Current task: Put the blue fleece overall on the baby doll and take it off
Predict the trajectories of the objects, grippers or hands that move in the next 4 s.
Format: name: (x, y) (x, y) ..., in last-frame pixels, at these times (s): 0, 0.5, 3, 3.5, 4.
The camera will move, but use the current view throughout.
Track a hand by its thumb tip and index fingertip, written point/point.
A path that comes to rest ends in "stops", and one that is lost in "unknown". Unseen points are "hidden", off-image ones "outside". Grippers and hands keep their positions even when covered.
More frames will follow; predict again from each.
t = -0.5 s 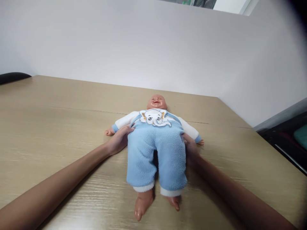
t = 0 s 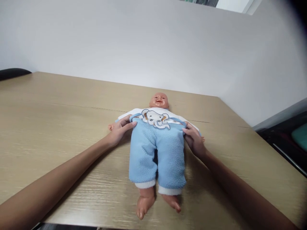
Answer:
left hand: (137, 123)/(141, 120) (141, 124)/(142, 123) (139, 121)/(138, 123) (137, 115)/(143, 116) (142, 119)/(142, 122)

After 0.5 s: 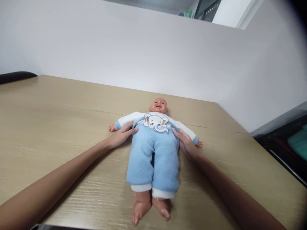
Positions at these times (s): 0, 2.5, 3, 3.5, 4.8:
blue fleece overall: (154, 153) (160, 148) (155, 151) (154, 153) (156, 154)
left hand: (140, 127)/(141, 126) (138, 125)/(137, 126) (137, 118)/(142, 120) (141, 122)/(141, 125) (137, 120)/(137, 121)

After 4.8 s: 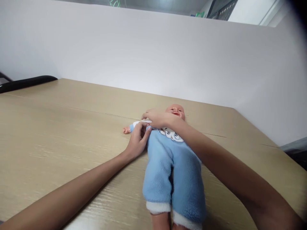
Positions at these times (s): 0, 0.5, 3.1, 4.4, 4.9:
right hand: (148, 123)/(143, 122) (153, 116)/(147, 111) (166, 121)/(170, 122) (207, 158)/(209, 147) (199, 132)/(203, 121)

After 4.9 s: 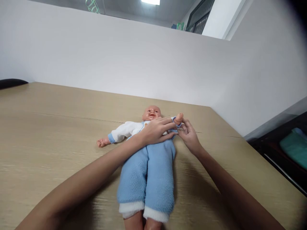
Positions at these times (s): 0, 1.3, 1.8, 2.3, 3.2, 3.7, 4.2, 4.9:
left hand: (177, 134)/(176, 132) (167, 125)/(161, 127) (161, 126)/(164, 122) (161, 127)/(164, 123) (163, 125)/(160, 122) (132, 138)/(129, 142) (129, 137)/(132, 140) (131, 141)/(129, 143)

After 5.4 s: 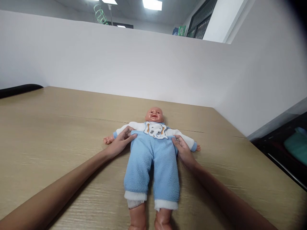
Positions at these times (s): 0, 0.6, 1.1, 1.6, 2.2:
left hand: (137, 134)/(135, 135) (139, 145)/(138, 142) (137, 137)/(140, 138) (136, 132)/(136, 135) (158, 128)/(159, 126)
right hand: (172, 137)/(170, 138) (170, 149)/(170, 145) (172, 143)/(168, 143) (172, 143)/(170, 140) (179, 143)/(180, 131)

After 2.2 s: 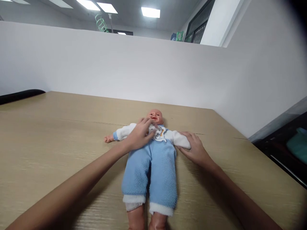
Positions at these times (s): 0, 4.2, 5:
right hand: (179, 145)/(180, 133) (175, 153)/(174, 149) (192, 136)/(179, 135)

